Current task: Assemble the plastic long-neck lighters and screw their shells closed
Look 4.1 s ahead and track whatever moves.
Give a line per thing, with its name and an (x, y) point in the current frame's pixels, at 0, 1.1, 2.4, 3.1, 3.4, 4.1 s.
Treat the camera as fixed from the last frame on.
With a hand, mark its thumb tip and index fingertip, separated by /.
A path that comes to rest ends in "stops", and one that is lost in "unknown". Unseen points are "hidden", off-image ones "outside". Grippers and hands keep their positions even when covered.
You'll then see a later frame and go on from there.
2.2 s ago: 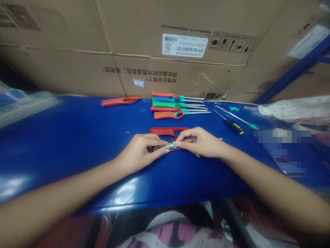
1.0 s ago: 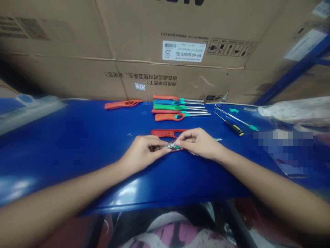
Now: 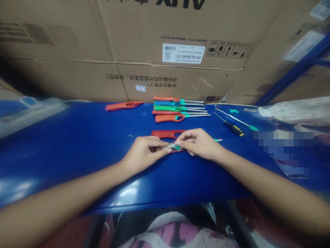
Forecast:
left hand: (171, 150)/(173, 147) (164, 156)/(168, 152) (162, 153)/(162, 152) (160, 150)/(161, 148) (165, 157)/(175, 153) (164, 152)/(176, 152)
right hand: (173, 145)/(178, 146) (182, 152)/(175, 144) (179, 162)/(165, 151) (186, 149)/(182, 150) (184, 149)/(183, 151) (191, 146)/(193, 148)

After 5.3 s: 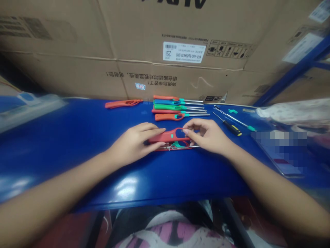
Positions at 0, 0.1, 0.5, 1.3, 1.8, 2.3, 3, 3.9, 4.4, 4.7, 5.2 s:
red long-neck lighter body: (173, 147) (173, 147) (173, 148) (172, 147) (172, 147) (170, 145) (173, 144) (172, 133) (171, 140) (171, 145) (171, 140)
red lighter shell half: (168, 136) (168, 138) (170, 142) (170, 145) (170, 145) (169, 143) (171, 143) (170, 130) (168, 139) (169, 143) (168, 140)
left hand: (163, 143)/(167, 131) (163, 146)/(166, 133) (164, 150)/(165, 142) (162, 150)/(164, 145) (161, 150)/(159, 146) (158, 148)/(160, 144) (166, 148)/(170, 142) (161, 136)/(163, 132) (166, 147)/(169, 136) (167, 150)/(172, 141) (167, 147)/(170, 140)
right hand: (183, 132)/(182, 132) (183, 135)/(178, 131) (179, 148)/(174, 138) (178, 151)/(172, 141) (176, 151)/(172, 141) (175, 148)/(175, 141) (180, 145)/(179, 144) (184, 136)/(183, 130) (181, 143)/(176, 136) (180, 146)/(175, 142) (182, 143)/(177, 138)

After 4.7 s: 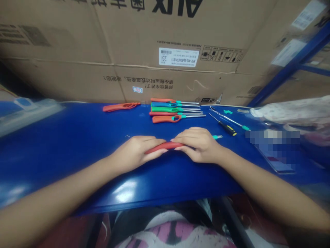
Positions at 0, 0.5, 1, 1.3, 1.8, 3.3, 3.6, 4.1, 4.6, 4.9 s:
red long-neck lighter body: (169, 146) (168, 142) (169, 140) (164, 133) (161, 129) (167, 140) (168, 141) (169, 141) (173, 144) (176, 145)
red lighter shell half: (167, 145) (166, 141) (167, 139) (162, 133) (159, 129) (163, 140) (165, 141) (166, 141) (171, 145) (173, 146)
black and yellow screwdriver: (227, 127) (227, 127) (227, 127) (227, 127) (227, 127) (227, 127) (227, 127) (224, 125) (221, 124) (218, 103)
left hand: (164, 152)/(169, 143) (164, 148)/(167, 141) (163, 145)/(165, 140) (159, 136)/(159, 136) (156, 131)/(155, 133) (162, 146)/(163, 144) (163, 148)/(165, 140) (158, 146)/(159, 139) (159, 151)/(162, 144) (157, 151)/(165, 143)
right hand: (177, 147)/(172, 143) (179, 144)/(174, 139) (183, 140)/(185, 140) (192, 131)/(189, 120) (192, 126)/(191, 124) (183, 140)/(182, 142) (184, 140)/(183, 139) (193, 132)/(191, 128) (226, 131)/(223, 125) (217, 106)/(217, 104)

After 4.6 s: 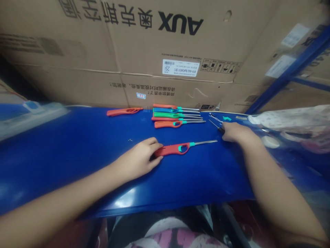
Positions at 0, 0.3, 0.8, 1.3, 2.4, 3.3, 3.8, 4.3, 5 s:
red long-neck lighter body: (175, 149) (178, 150) (174, 155) (178, 154) stops
red lighter shell half: (173, 149) (175, 150) (172, 154) (176, 154) stops
black and yellow screwdriver: (221, 130) (218, 111) (142, 133) (152, 126) (192, 124) (194, 128) (193, 130) (174, 137) (186, 128)
small silver screw: (130, 141) (130, 141) (130, 141) (142, 139) (166, 147) (168, 157) stops
left hand: (161, 156)/(164, 148) (160, 155)/(167, 147) (162, 161)/(167, 156) (161, 161)/(167, 153) (169, 148)/(168, 147) (170, 160)/(171, 159) (170, 161)/(171, 161) (171, 165)/(171, 166) (171, 167)/(170, 157)
right hand: (226, 136)/(223, 130) (216, 112)/(217, 111) (151, 132)/(151, 131) (160, 120)/(161, 122) (191, 117)/(192, 119) (192, 123)/(194, 124) (189, 129)/(192, 127) (171, 153)/(168, 123) (177, 144)/(186, 112)

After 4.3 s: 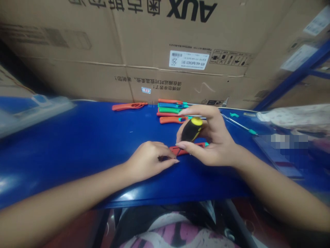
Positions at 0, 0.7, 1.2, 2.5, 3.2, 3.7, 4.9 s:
black and yellow screwdriver: (191, 131) (199, 122) (201, 123) (192, 127) (191, 128) (190, 128) (191, 124)
left hand: (178, 161)/(178, 162) (178, 162)/(177, 153) (177, 156)/(177, 157) (174, 158)/(176, 147) stops
right hand: (181, 148)/(180, 117) (187, 139)/(197, 107) (189, 138)/(204, 107) (183, 140)/(192, 111) (183, 140)/(190, 112) (182, 142)/(189, 113) (187, 129)/(187, 107)

